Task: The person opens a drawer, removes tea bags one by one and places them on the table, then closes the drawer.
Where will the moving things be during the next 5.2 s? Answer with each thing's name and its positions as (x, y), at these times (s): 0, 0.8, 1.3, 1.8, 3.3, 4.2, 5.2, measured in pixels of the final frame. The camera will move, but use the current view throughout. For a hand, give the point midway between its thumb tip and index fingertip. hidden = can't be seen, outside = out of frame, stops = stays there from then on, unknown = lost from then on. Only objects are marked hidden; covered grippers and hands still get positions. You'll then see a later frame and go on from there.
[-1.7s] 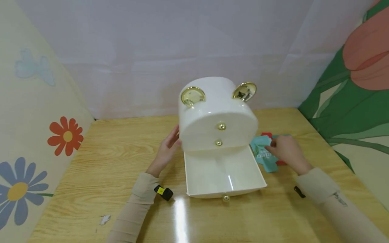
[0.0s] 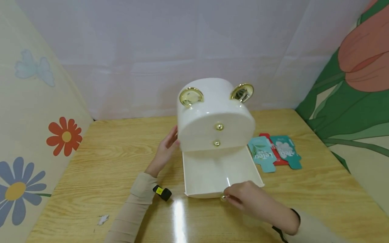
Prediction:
white drawer with gold knob: (222, 174) (222, 174) (222, 171) (220, 165) (213, 155) stops
right hand: (233, 200) (229, 203) (229, 197) (229, 185) (221, 161) (221, 160) (220, 157)

